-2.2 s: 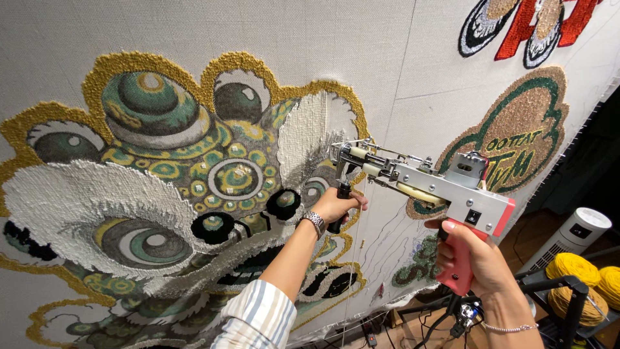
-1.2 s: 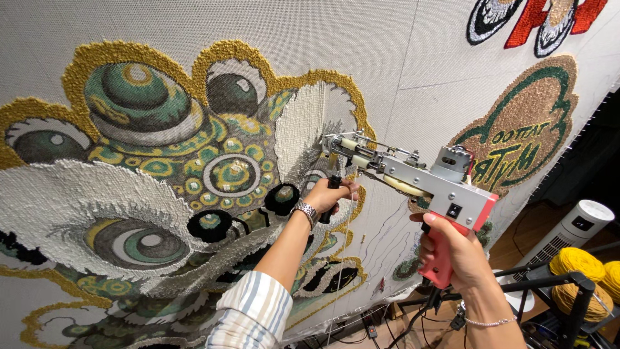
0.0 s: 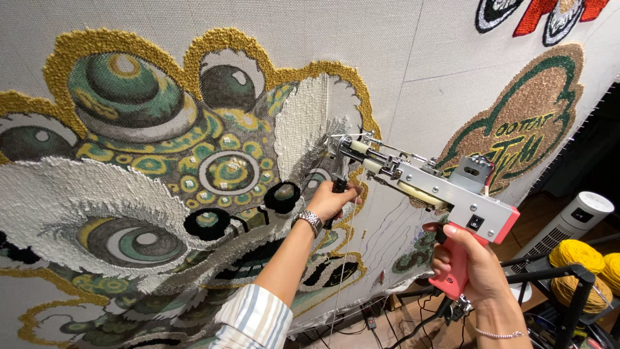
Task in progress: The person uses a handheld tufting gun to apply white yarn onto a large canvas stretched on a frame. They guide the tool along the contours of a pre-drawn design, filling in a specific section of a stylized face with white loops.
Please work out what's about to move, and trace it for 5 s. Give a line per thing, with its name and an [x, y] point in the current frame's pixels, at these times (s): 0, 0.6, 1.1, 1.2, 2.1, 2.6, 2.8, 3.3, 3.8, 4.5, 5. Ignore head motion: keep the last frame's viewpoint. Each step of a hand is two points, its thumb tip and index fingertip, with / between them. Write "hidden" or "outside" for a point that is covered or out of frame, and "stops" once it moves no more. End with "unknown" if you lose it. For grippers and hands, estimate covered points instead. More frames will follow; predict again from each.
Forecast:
silver and pink tufting gun: [436, 188] [423, 176] [397, 182] [395, 181] [407, 181] [404, 181] [405, 181] [403, 181] [393, 179] [381, 172] [381, 167]
left hand: [358, 190]/[357, 194] [354, 178]/[351, 184] [341, 174]/[336, 178] [340, 174]/[336, 178] [340, 177]/[339, 180] [336, 178]/[335, 182] [336, 179]/[334, 183] [334, 182]/[327, 185] [336, 168]/[319, 176] [326, 150]/[314, 165] [326, 147]/[314, 163]
right hand: [449, 228]/[446, 235] [427, 215]/[417, 219] [389, 215]/[387, 220] [387, 215]/[385, 219] [401, 218]/[399, 220] [398, 219]/[396, 225] [399, 219]/[388, 221] [396, 218]/[387, 220] [383, 213]/[379, 218] [368, 204]/[370, 210] [368, 198]/[372, 206]

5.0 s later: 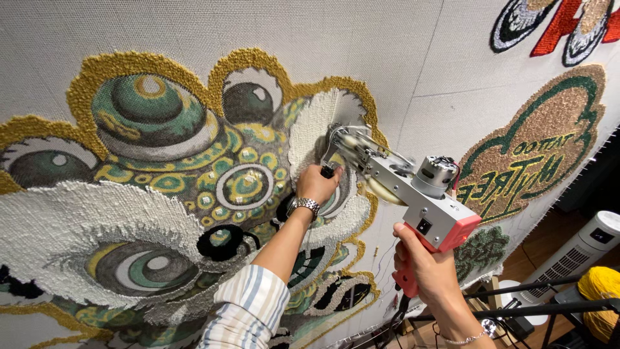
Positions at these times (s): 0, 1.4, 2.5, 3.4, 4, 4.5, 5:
silver and pink tufting gun: [407, 192] [422, 169] [435, 150] [508, 189] [484, 195] [474, 191] [442, 180]
left hand: [345, 170]/[331, 186] [348, 148]/[338, 169] [352, 127]/[341, 147] [410, 177]/[405, 181] [393, 198]/[392, 205] [387, 194]/[376, 200] [372, 177]/[367, 184]
right hand: [399, 227]/[401, 236] [413, 210]/[415, 220] [427, 193]/[427, 202] [526, 248]/[496, 234] [502, 248]/[485, 241] [488, 238]/[473, 239] [439, 225]/[439, 230]

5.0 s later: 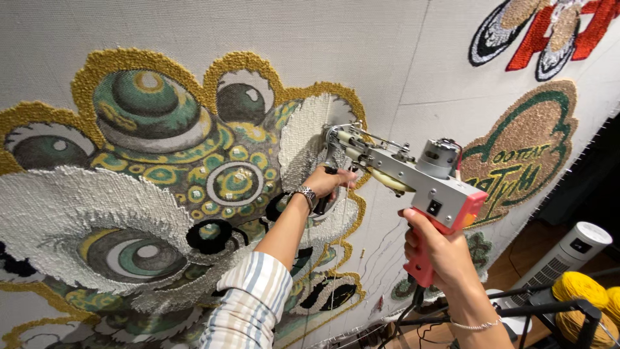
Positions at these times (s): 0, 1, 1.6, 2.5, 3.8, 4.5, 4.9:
silver and pink tufting gun: [415, 176] [406, 178] [413, 166] [421, 147] [465, 193] [448, 198] [442, 193]
left hand: [354, 174]/[350, 181] [347, 165]/[344, 174] [348, 155]/[345, 164] [350, 136]/[346, 145] [385, 185]/[379, 186] [371, 203]/[365, 206] [367, 200]/[360, 204]
right hand: [408, 214]/[408, 220] [397, 211]/[396, 221] [402, 199]/[401, 210] [412, 185]/[410, 195] [475, 246]/[460, 239] [456, 244]/[434, 242] [449, 235]/[432, 235]

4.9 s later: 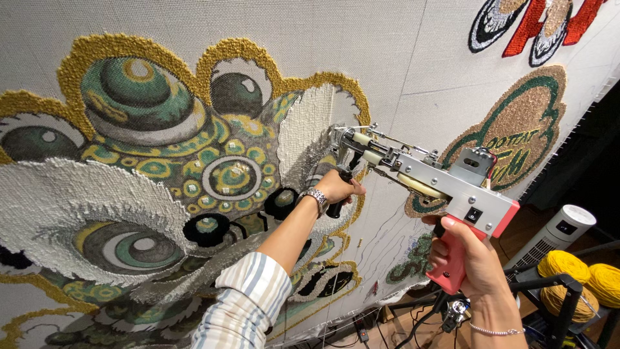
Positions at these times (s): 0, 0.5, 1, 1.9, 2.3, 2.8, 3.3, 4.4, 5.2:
silver and pink tufting gun: [440, 180] [414, 164] [403, 159] [409, 147] [414, 138] [420, 130] [442, 148] [457, 192] [443, 199]
left hand: [365, 189]/[358, 194] [356, 163]/[351, 169] [345, 150]/[343, 160] [347, 136]/[337, 148] [349, 127]/[343, 141] [351, 120]/[348, 130] [368, 140]/[370, 138] [379, 186]/[381, 185] [367, 210]/[360, 210]
right hand: [446, 221]/[430, 221] [410, 200]/[405, 205] [396, 191]/[398, 201] [402, 180]/[403, 190] [406, 172]/[406, 181] [412, 164]/[409, 176] [441, 192]/[428, 188] [469, 236]/[453, 235] [454, 241]/[444, 237]

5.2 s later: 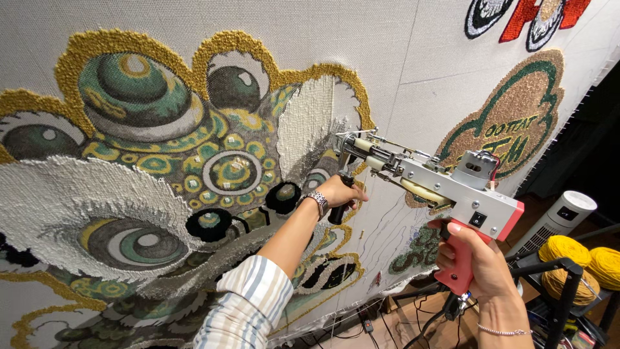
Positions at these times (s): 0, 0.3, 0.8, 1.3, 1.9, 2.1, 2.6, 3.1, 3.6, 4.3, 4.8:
silver and pink tufting gun: [444, 185] [443, 186] [442, 184] [426, 174] [382, 173] [379, 174] [380, 169] [382, 166] [387, 156] [391, 142] [398, 133]
left hand: [367, 198]/[360, 198] [367, 192]/[370, 191] [366, 191]/[368, 194] [363, 178]/[357, 186] [315, 159]/[309, 164] [311, 157]/[307, 158] [314, 149]/[307, 155] [313, 143]/[308, 153] [312, 139]/[310, 145] [315, 124]/[310, 132] [321, 118]/[315, 123]
right hand: [454, 227]/[444, 223] [454, 227]/[448, 230] [452, 225]/[441, 227] [429, 212]/[416, 216] [372, 204]/[374, 210] [366, 204]/[370, 210] [367, 200]/[370, 206] [368, 195]/[372, 203] [373, 188]/[378, 193] [378, 176]/[377, 184] [386, 167]/[385, 176]

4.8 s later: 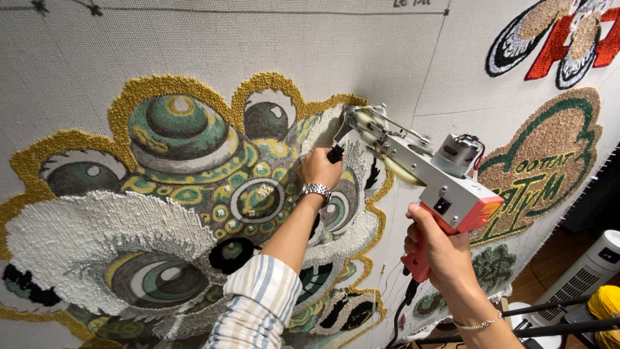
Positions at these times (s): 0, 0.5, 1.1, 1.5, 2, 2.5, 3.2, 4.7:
silver and pink tufting gun: [424, 173] [436, 173] [517, 199] [456, 259] [455, 306] [509, 320] [549, 338] [550, 249]
left hand: [344, 155]/[338, 159] [358, 154]/[349, 164] [419, 198]/[426, 197] [382, 285]/[388, 264] [378, 323]/[379, 313] [423, 332]/[418, 327] outside [450, 251]/[429, 241]
right hand: [414, 208]/[413, 217] [425, 211]/[422, 216] [543, 257]/[518, 247] [492, 290]/[484, 285] [493, 335]/[492, 347] [564, 348]/outside outside [590, 303]/[571, 295]

